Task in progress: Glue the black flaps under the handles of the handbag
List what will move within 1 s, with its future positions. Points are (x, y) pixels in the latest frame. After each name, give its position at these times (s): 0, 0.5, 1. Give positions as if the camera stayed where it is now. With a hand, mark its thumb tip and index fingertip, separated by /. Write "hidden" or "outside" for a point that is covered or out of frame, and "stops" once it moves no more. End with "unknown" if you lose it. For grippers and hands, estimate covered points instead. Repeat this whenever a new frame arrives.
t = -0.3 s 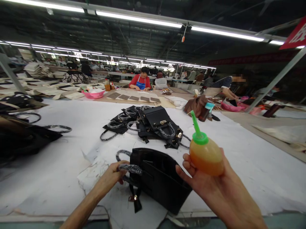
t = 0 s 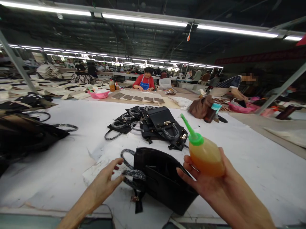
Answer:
black handbag with wrapped handles: (163, 179) (166, 188) (155, 188)
glue bottle with green nozzle: (206, 156) (209, 163) (213, 163)
left hand: (125, 173)/(126, 162) (171, 179)/(160, 179) (106, 181)/(109, 177)
right hand: (213, 148)/(197, 144) (216, 154)/(200, 151) (223, 158)/(207, 149)

